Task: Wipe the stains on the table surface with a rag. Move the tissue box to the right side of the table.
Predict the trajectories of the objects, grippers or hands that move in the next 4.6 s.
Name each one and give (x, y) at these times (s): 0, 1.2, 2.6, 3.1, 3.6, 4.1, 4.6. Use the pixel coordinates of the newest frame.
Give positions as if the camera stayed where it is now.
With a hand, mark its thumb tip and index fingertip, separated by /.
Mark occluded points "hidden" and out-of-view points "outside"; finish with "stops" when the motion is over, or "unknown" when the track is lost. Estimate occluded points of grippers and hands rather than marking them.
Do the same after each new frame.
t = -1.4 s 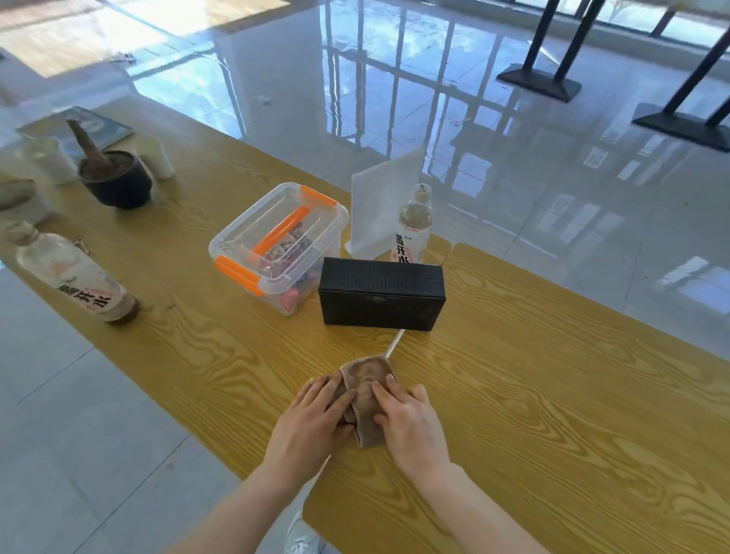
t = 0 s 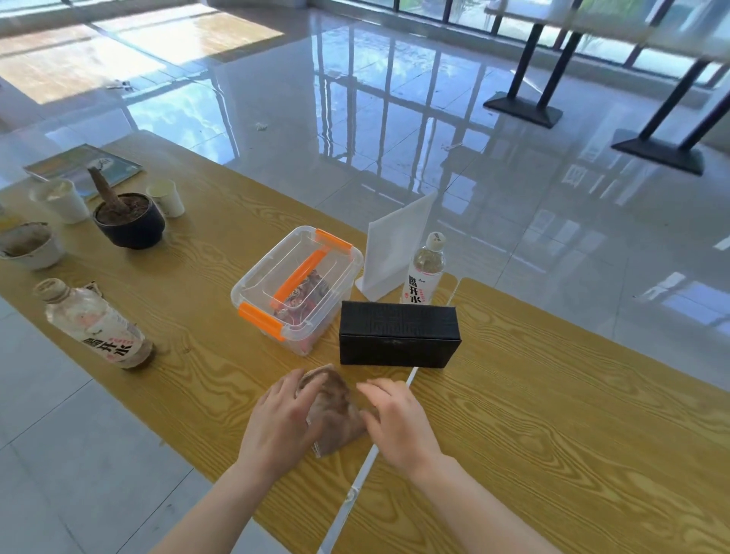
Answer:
black tissue box: (399, 334) (411, 336) outside outside outside outside outside
left hand: (322, 420)/(322, 378) (383, 351)/(401, 306) outside outside outside outside outside
right hand: (364, 408)/(358, 379) (442, 356)/(439, 302) outside outside outside outside outside

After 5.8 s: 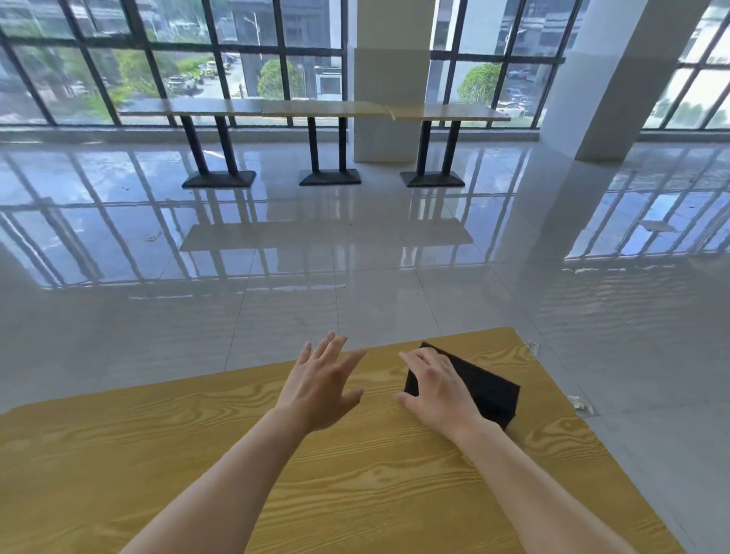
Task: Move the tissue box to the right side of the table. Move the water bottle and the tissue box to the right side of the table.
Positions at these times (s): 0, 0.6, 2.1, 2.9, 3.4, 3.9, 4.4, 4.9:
white sign holder: outside outside outside outside outside outside (153, 490) (252, 488)
left hand: (363, 386)/(363, 342) (51, 497)/(50, 432) outside outside outside outside (81, 482)/(117, 468) (191, 475)/(235, 455)
right hand: (395, 390)/(403, 346) (117, 463)/(130, 400) outside outside outside (15, 462)/(24, 451) (238, 522)/outside (330, 545)/(335, 527)

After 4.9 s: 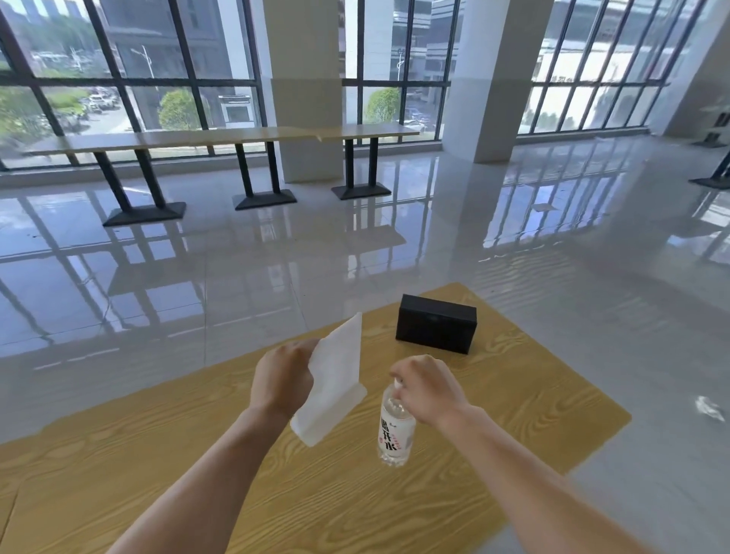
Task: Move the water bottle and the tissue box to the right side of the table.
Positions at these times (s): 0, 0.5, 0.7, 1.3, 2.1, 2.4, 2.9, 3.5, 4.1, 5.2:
white sign holder: (332, 379) (306, 378) (301, 377) (302, 364) (431, 334) (501, 348) (549, 351) (540, 321) (513, 293) (493, 279)
clear water bottle with white cap: (397, 425) (360, 426) (356, 425) (356, 425) (351, 416) stops
left hand: (295, 371)/(321, 354) (270, 369)/(292, 357) (266, 367)/(291, 351) (264, 352)/(292, 333) (404, 302)/(429, 294) (469, 310)/(487, 304) (514, 320)/(527, 316) (464, 353)/(463, 339) (434, 352)/(407, 344) (435, 350)/(404, 344)
right hand: (398, 385)/(396, 379) (366, 389)/(367, 394) (360, 394)/(360, 398) (338, 387)/(345, 364) (473, 313)/(468, 307) (536, 318)/(528, 317) (574, 325)/(570, 326) (569, 308)/(573, 309) (543, 287)/(546, 291) (510, 275)/(515, 280)

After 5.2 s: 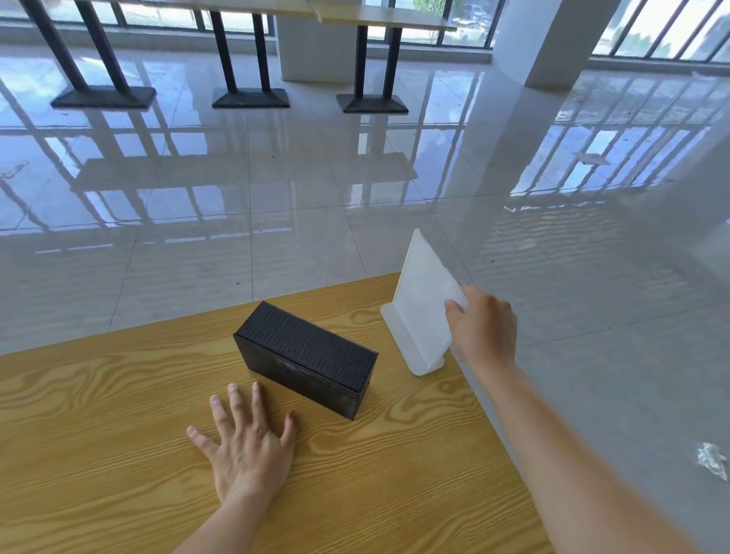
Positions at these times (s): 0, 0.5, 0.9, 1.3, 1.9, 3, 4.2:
white sign holder: (423, 303) (416, 282) (412, 275) stops
left hand: (290, 410)/(250, 383) (289, 410)/(251, 383) (289, 410)/(251, 383) (291, 409)/(252, 382) (290, 409)/(251, 381) (274, 421)/(242, 376) unknown
right hand: (457, 302)/(463, 313) (447, 280)/(451, 290) (438, 270)/(444, 279) (438, 269)/(442, 277) (431, 272)/(443, 254) (436, 338)/(447, 308) outside

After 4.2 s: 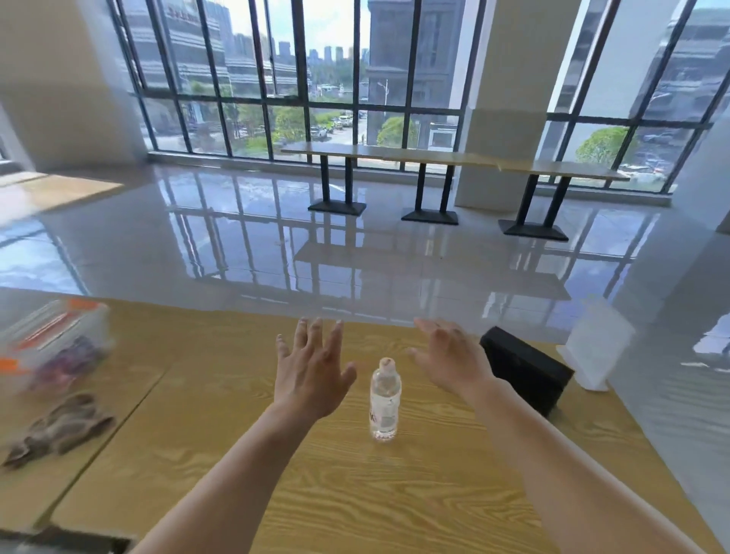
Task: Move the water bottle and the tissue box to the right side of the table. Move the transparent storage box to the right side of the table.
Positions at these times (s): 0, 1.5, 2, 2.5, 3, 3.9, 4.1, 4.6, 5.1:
transparent storage box with orange clips: (55, 346) (55, 346) (55, 346) (61, 346) (87, 332) (211, 350) (242, 367) (299, 399) (306, 406)
left hand: (355, 358)/(337, 315) (69, 342)/(57, 320) (52, 321)/(46, 307) (54, 322)/(41, 309) (80, 313)/(66, 297) (203, 337)/(204, 317) (237, 352)/(236, 331) (294, 387)/(287, 357) (298, 400)/(294, 362)
right hand: (407, 346)/(416, 315) (123, 320)/(138, 305) (78, 322)/(101, 320) (54, 333)/(84, 330) (93, 324)/(98, 318) (211, 352)/(217, 344) (248, 370)/(252, 360) (323, 395)/(322, 384) (328, 403)/(352, 392)

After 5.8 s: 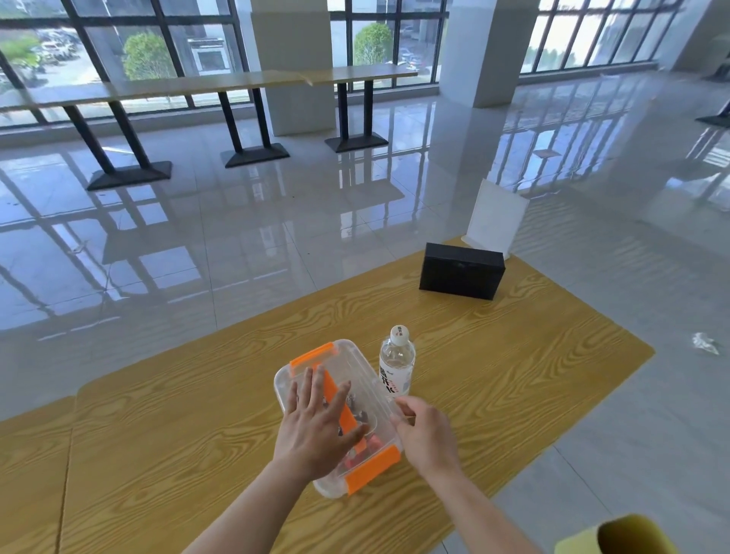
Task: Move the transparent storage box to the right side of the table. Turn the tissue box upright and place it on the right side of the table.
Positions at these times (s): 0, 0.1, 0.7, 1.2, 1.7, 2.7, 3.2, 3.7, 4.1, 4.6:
transparent storage box with orange clips: (339, 416) (339, 414) (339, 413) (341, 411) (322, 387) stops
left hand: (368, 420)/(346, 373) (370, 418)/(348, 372) (371, 415)/(348, 370) (371, 401)/(353, 355) (376, 403)/(366, 356) (543, 441)/(530, 380) (555, 393)/(533, 344) (510, 310)/(491, 280) (485, 277)/(467, 255) (463, 254)/(441, 241)
right hand: (394, 414)/(389, 398) (396, 413)/(391, 394) (393, 409)/(397, 391) (400, 395)/(408, 373) (424, 397)/(433, 367) (588, 437)/(596, 400) (607, 387)/(604, 357) (550, 301)/(548, 285) (526, 273)/(523, 261) (506, 257)/(500, 242)

